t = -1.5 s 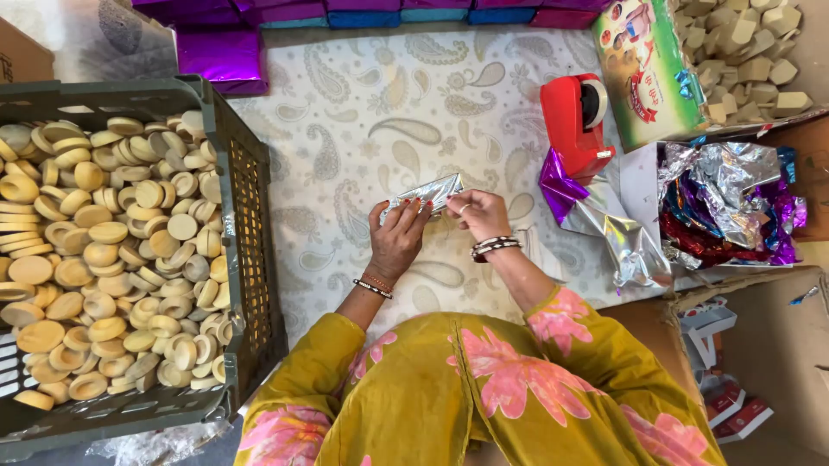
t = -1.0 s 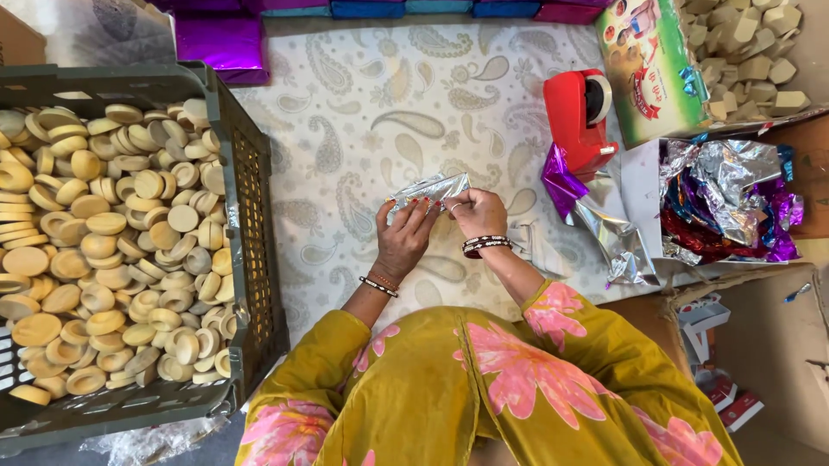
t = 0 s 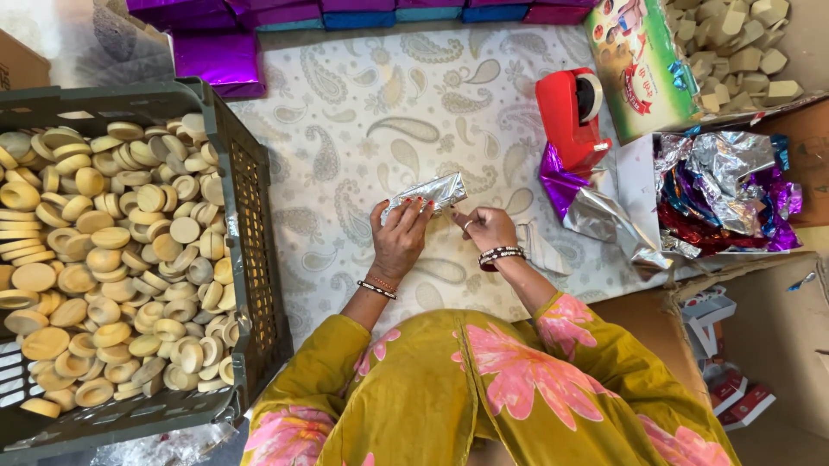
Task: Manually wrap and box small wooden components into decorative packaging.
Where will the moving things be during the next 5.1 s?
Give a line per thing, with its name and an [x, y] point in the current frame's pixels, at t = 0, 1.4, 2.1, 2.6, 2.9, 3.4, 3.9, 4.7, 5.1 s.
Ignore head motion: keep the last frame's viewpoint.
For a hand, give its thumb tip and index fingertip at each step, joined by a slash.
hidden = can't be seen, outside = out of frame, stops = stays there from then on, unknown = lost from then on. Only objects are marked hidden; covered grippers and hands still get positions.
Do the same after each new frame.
small box wrapped in silver and purple foil: [426, 197] [436, 198] [430, 181] [445, 183] [447, 189] [447, 210] [452, 212] [457, 212] [465, 213]
left hand: [421, 217]/[429, 205] [430, 224]/[408, 178] [407, 195]/[391, 179] [411, 211]/[412, 201] [414, 230]/[401, 209] [425, 238]/[411, 195] [426, 232]/[409, 203] [447, 214]/[439, 184] [451, 189]/[458, 180]
right hand: [454, 215]/[466, 232] [491, 228]/[491, 235] [468, 247]/[468, 251] [464, 214]/[462, 195] [473, 215]/[471, 203] [465, 228]/[466, 196] [477, 229]/[485, 200] stops

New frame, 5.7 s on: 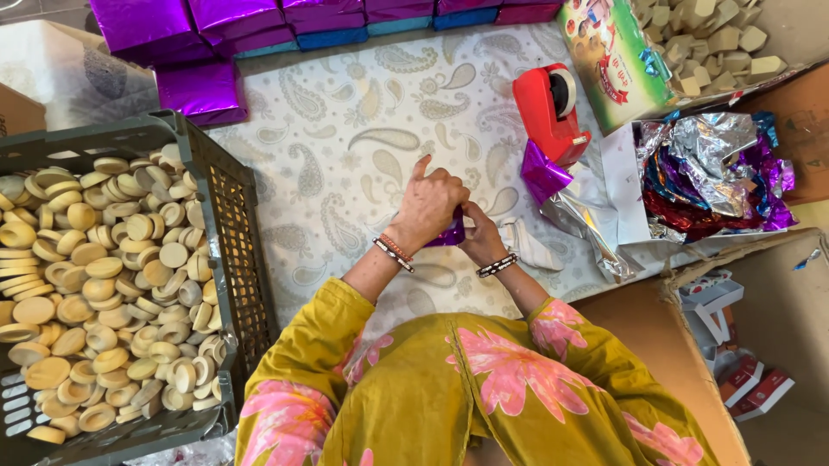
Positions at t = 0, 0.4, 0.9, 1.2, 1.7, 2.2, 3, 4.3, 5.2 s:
small box wrapped in silver and purple foil: [447, 229] [435, 223] [428, 224] [426, 225] [432, 223] [427, 215] [427, 226] stops
left hand: [458, 202]/[457, 207] [409, 189]/[396, 167] [413, 259]/[394, 202] [412, 246]/[401, 200] [402, 242]/[381, 222] [404, 241]/[395, 225] [411, 246]/[385, 202] [407, 245]/[394, 222] [418, 230]/[416, 201]
right hand: [445, 235]/[452, 207] [457, 240]/[456, 201] [456, 236]/[466, 201] [414, 275]/[420, 221] [490, 206]/[489, 200] [460, 235]/[456, 215] [454, 228]/[459, 213] [474, 239]/[466, 216] [460, 236]/[460, 214]

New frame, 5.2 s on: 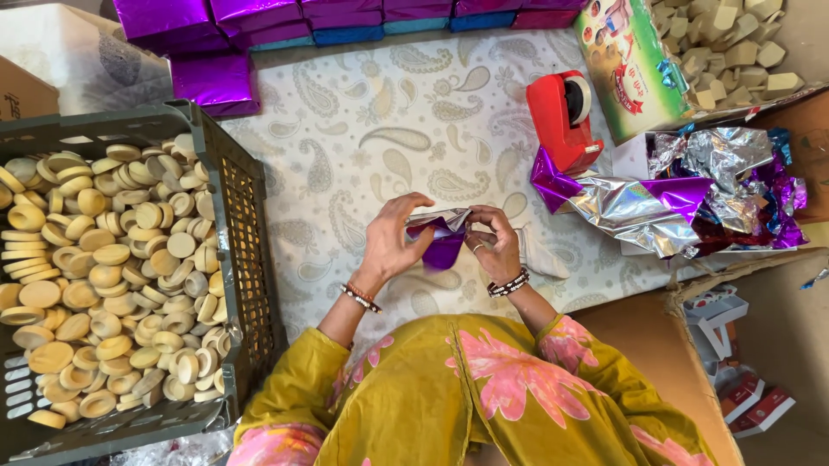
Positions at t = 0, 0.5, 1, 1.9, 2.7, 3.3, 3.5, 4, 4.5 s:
left hand: [429, 232]/[428, 203] [432, 198]/[429, 193] [404, 218]/[392, 203] [431, 241]/[427, 229] [426, 203]/[423, 193] [423, 263]/[401, 208] [429, 249]/[416, 204] [421, 229]/[407, 197] [414, 238]/[404, 203]
right hand: [469, 239]/[470, 217] [466, 241]/[469, 218] [460, 241]/[464, 217] [463, 245]/[466, 221] [459, 246]/[459, 220] [462, 249]/[460, 220] [464, 247]/[462, 220] [464, 241]/[471, 214] [449, 220]/[449, 197]

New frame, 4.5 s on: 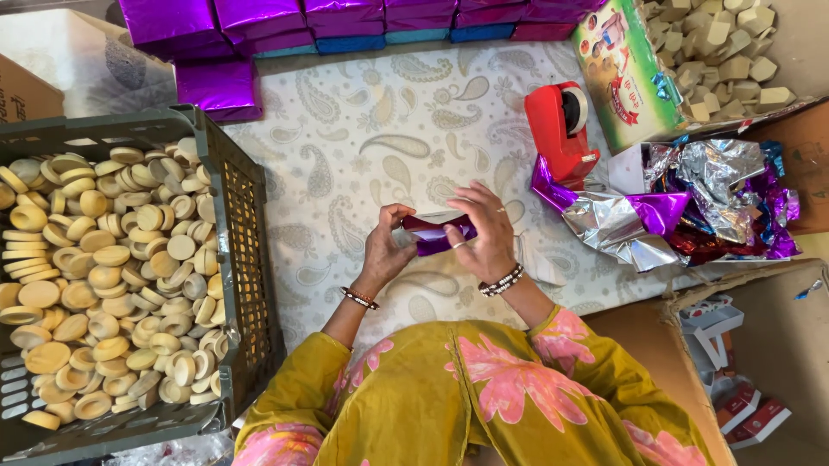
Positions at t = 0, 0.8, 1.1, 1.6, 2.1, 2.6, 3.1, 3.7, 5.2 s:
small box wrapped in silver and purple foil: [437, 232] [432, 225] [443, 224] [440, 223] [440, 216] [437, 217] [439, 214] [438, 221] [440, 221]
left hand: [415, 244]/[406, 210] [417, 245]/[413, 226] [424, 246]/[419, 228] [419, 242]/[419, 225] [432, 238]/[427, 222] [432, 230]/[410, 205] [431, 227]/[413, 195] [430, 224]/[428, 219] [428, 225]/[431, 220]
right hand: [451, 227]/[451, 204] [432, 205]/[433, 196] [506, 220]/[507, 204] [466, 246]/[464, 223] [456, 233]/[460, 225] [454, 228]/[460, 220] [454, 222]/[468, 200] [452, 225]/[457, 217] [460, 227]/[460, 210]

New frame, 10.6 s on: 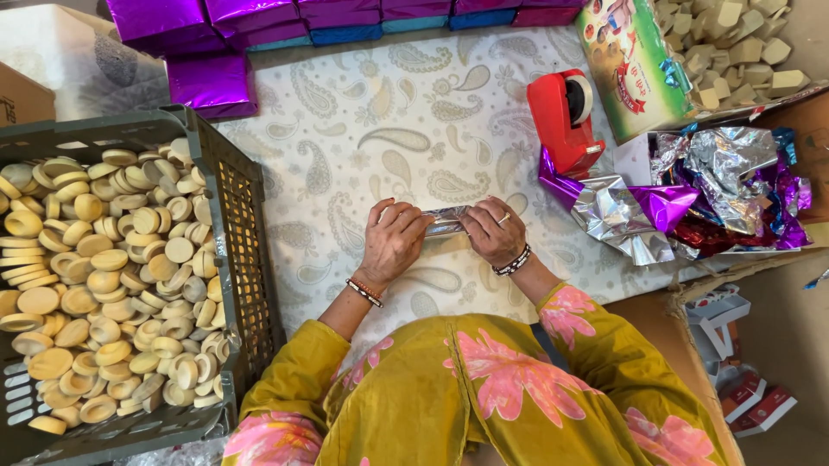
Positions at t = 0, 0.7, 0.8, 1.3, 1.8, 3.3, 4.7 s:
right hand: [463, 216]/[463, 213] [462, 222]/[464, 216] [462, 225]/[464, 216] [450, 234]/[454, 208] [453, 227]/[450, 223] [502, 208]/[499, 198] [588, 135]/[589, 134]

